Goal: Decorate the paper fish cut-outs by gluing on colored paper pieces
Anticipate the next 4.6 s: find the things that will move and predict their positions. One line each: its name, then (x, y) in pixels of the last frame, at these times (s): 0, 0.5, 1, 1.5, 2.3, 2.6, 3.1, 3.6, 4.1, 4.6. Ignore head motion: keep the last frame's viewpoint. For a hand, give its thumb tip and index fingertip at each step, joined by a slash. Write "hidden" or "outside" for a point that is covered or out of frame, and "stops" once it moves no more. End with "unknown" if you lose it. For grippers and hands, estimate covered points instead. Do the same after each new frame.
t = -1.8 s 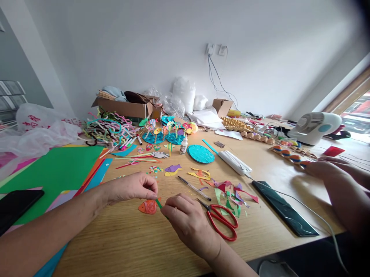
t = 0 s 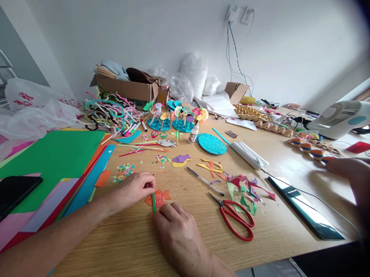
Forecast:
left hand: (151, 188)/(149, 193) (151, 188)/(149, 193) (152, 189)/(150, 193) (151, 189)/(149, 193) (149, 185)/(151, 189) (141, 212)/(153, 220) (142, 228)/(157, 224) (143, 231)/(158, 223) (140, 234)/(158, 226) (125, 227)/(153, 221)
right hand: (158, 219)/(158, 226) (158, 219)/(158, 227) (159, 219)/(159, 226) (159, 219)/(158, 226) (165, 227)/(164, 233) (169, 200)/(164, 205) (158, 200)/(153, 204) (156, 193)/(155, 197) (156, 198)/(156, 203) (158, 199)/(156, 206)

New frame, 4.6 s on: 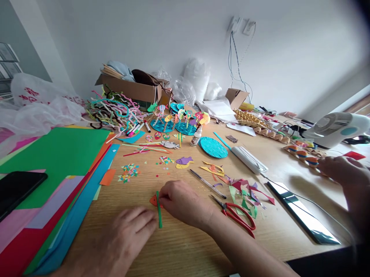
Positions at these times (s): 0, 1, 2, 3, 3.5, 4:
left hand: (134, 225)/(160, 221) (148, 188)/(161, 193) (140, 203)/(161, 208) (144, 217)/(156, 220) (140, 148)/(138, 151) (144, 151)/(143, 147)
right hand: (164, 199)/(161, 206) (162, 206)/(154, 202) (174, 205)/(164, 201) (170, 181)/(163, 173) (177, 191)/(166, 185) (175, 195)/(164, 192)

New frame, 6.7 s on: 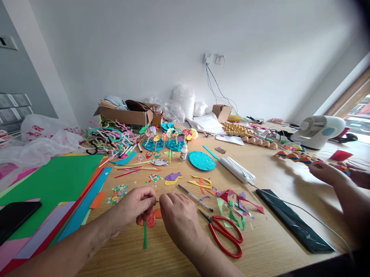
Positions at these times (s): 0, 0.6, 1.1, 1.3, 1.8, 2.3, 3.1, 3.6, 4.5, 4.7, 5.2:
pink paper strip: (158, 201) (164, 202) (156, 203) (160, 212) (153, 216) (148, 219) stops
left hand: (163, 197)/(154, 206) (160, 197)/(151, 206) (158, 193)/(152, 215) (163, 200)/(155, 217) (159, 207)/(150, 209) (150, 208)/(147, 213) (147, 207)/(146, 211) stops
right hand: (165, 203)/(163, 209) (166, 210)/(168, 202) (175, 212)/(168, 216) (169, 218)/(164, 223) (160, 226)/(159, 235) (152, 238)/(152, 243) stops

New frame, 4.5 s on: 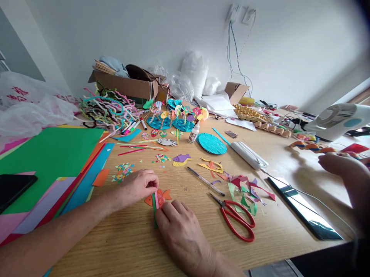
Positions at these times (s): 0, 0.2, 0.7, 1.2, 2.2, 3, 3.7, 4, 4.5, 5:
left hand: (154, 187)/(153, 192) (153, 187)/(153, 192) (153, 187)/(153, 192) (153, 187)/(153, 192) (152, 186)/(156, 190) (140, 227)/(162, 219) (143, 228)/(161, 220) (144, 229)/(162, 221) (140, 232)/(161, 221) (144, 233)/(161, 222)
right hand: (161, 218)/(160, 221) (162, 219)/(160, 222) (161, 218)/(160, 222) (160, 218)/(160, 222) (163, 229)/(162, 233) (165, 198)/(158, 205) (162, 197)/(157, 203) (162, 189)/(157, 194) (162, 204)/(158, 209) (161, 189)/(156, 194)

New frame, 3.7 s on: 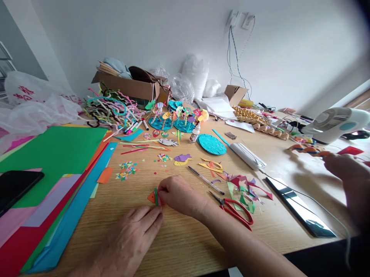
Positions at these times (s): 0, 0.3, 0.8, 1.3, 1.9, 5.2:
left hand: (146, 223)/(164, 216) (148, 224)/(164, 217) (144, 226)/(164, 217) (148, 228)/(163, 219) (129, 196)/(154, 190) (143, 145)/(144, 148)
right hand: (165, 194)/(160, 200) (165, 187)/(160, 192) (164, 200)/(160, 206) (164, 186)/(159, 192) (166, 202)/(157, 203) unknown

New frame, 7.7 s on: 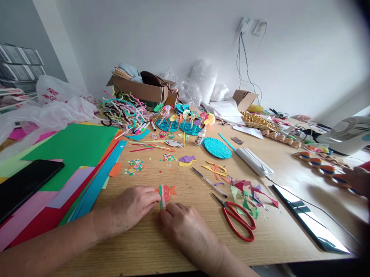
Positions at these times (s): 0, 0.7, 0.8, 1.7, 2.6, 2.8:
left hand: (152, 201)/(159, 207) (160, 203)/(164, 206) (161, 203)/(164, 207) (152, 198)/(161, 199) stops
right hand: (165, 219)/(164, 223) (168, 209)/(163, 210) (168, 210)/(163, 209) (168, 209)/(164, 212) (170, 210)/(166, 213) (171, 206)/(167, 212)

